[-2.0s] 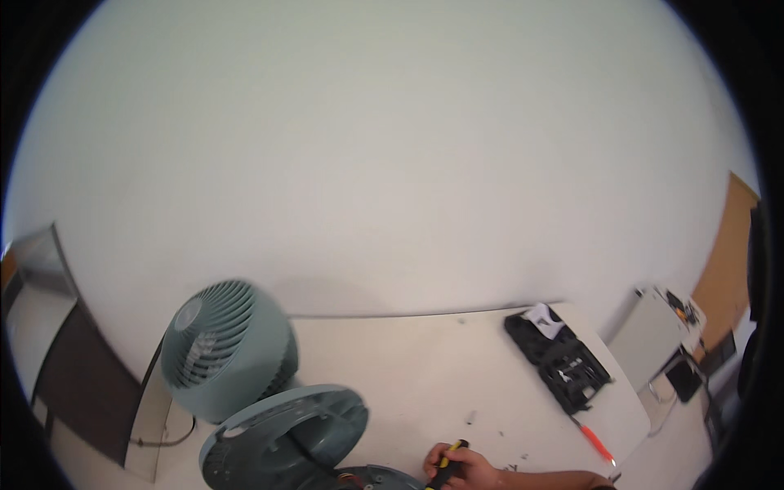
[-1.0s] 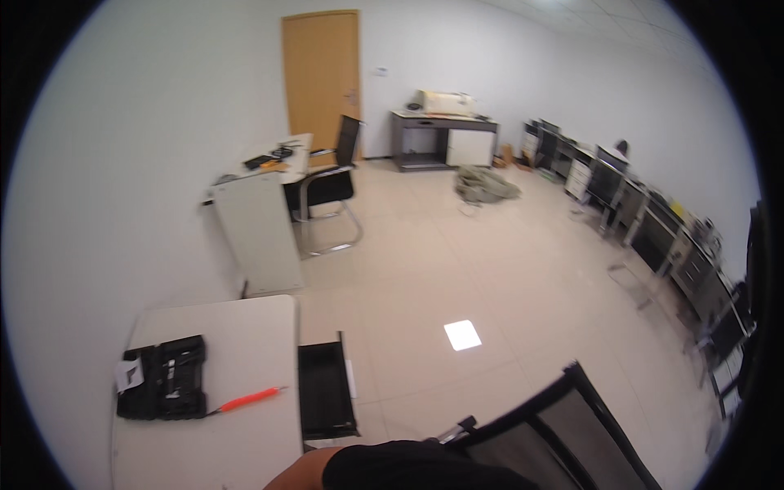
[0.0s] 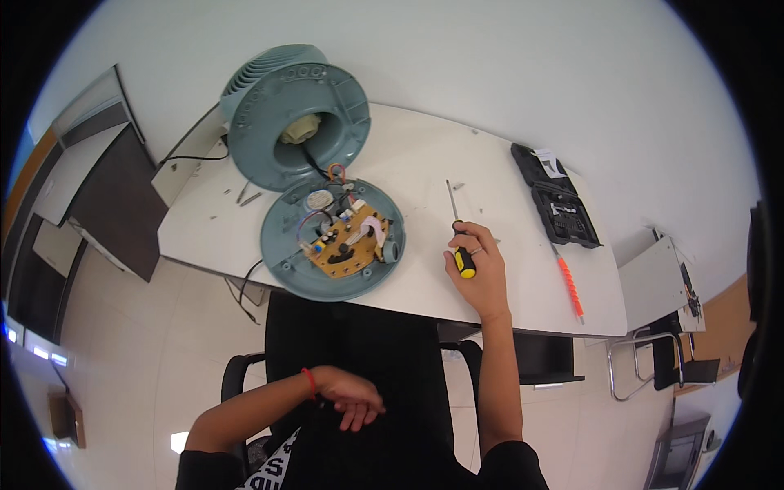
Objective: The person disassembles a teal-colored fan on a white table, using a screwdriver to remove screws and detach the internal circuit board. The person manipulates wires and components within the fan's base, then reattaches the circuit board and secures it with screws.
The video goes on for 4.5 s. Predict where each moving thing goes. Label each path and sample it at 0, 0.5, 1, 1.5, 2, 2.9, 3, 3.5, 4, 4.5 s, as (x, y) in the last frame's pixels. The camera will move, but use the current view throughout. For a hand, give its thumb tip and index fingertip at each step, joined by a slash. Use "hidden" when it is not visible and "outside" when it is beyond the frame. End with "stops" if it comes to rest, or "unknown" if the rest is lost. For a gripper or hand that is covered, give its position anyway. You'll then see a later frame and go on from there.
black and yellow screwdriver: (458, 235) (448, 243) (448, 246) (435, 246) (437, 237) (429, 167) (415, 167) stops
left hand: (384, 411)/(364, 424) (382, 381)/(381, 394) (368, 370)/(372, 373) (375, 357)/(372, 356) (359, 356)/(359, 370) (352, 355)/(345, 376) (353, 357)/(341, 375) (360, 357)/(340, 372) (359, 351)/(343, 366) (362, 343)/(345, 362)
right hand: (452, 254)/(456, 245) (444, 260)/(446, 244) (446, 269)/(446, 252) (441, 283)/(449, 247) (433, 265)/(434, 243) (445, 137)/(440, 154) (429, 140)/(430, 157) (435, 143)/(438, 156) (437, 144)/(433, 159) (432, 145)/(430, 159)

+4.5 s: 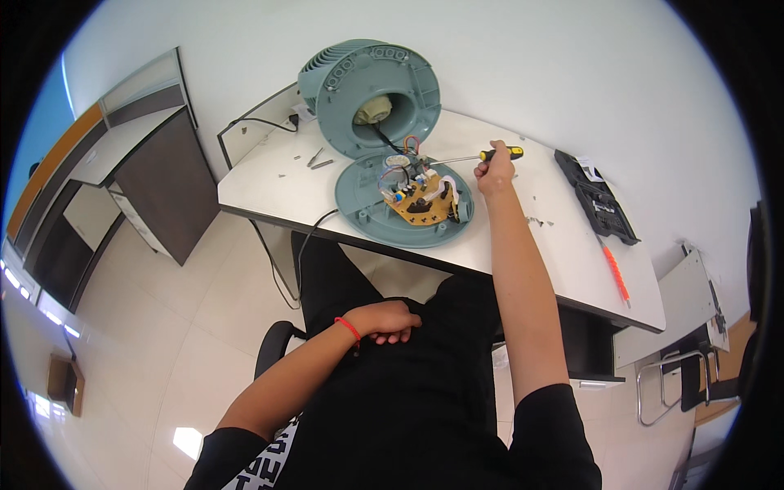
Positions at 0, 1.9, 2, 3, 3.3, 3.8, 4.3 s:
right hand: (493, 140)/(491, 154) (481, 139)/(479, 152) (481, 139)/(479, 152) (488, 131)/(491, 137) (494, 139)/(492, 145) (493, 140)/(492, 148) (509, 151)/(494, 147)

